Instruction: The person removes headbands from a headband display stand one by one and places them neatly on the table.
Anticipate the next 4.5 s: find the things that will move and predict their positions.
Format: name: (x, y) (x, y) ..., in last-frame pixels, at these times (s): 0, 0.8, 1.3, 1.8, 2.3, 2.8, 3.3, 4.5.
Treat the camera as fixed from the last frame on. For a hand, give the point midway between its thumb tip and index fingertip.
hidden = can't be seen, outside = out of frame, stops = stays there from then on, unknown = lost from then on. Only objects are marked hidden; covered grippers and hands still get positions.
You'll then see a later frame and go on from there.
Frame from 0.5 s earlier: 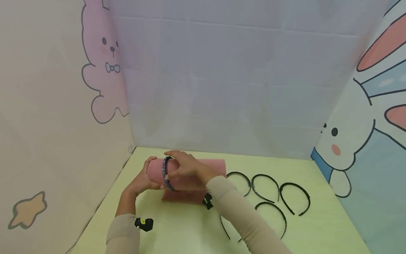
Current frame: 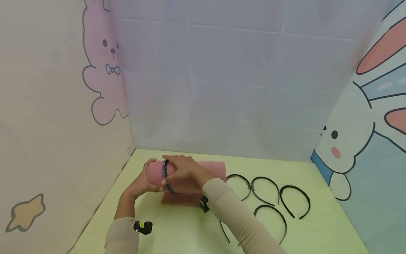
blue beaded headband: (166, 176) (168, 176) (172, 177) (179, 175) (183, 175) (187, 175) (190, 175) (196, 175)
right hand: (161, 169) (165, 171) (168, 171) (175, 169) (179, 169) (184, 169) (187, 169) (193, 169)

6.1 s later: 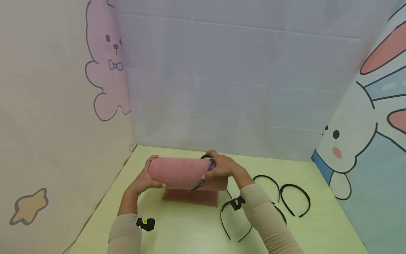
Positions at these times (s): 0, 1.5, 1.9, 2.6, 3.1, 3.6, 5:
blue beaded headband: (207, 171) (221, 173) (223, 174) (227, 174) (233, 176) (239, 179) (248, 200)
right hand: (203, 164) (218, 167) (219, 166) (224, 166) (232, 170) (240, 172) (250, 192)

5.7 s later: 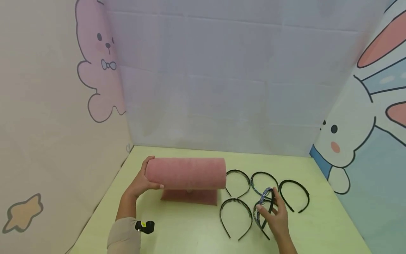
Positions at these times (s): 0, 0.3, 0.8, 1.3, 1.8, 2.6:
blue beaded headband: (266, 207) (273, 210) (281, 219) (294, 223) (300, 229) (304, 232)
right hand: (265, 196) (272, 197) (280, 208) (291, 211) (299, 216) (302, 219)

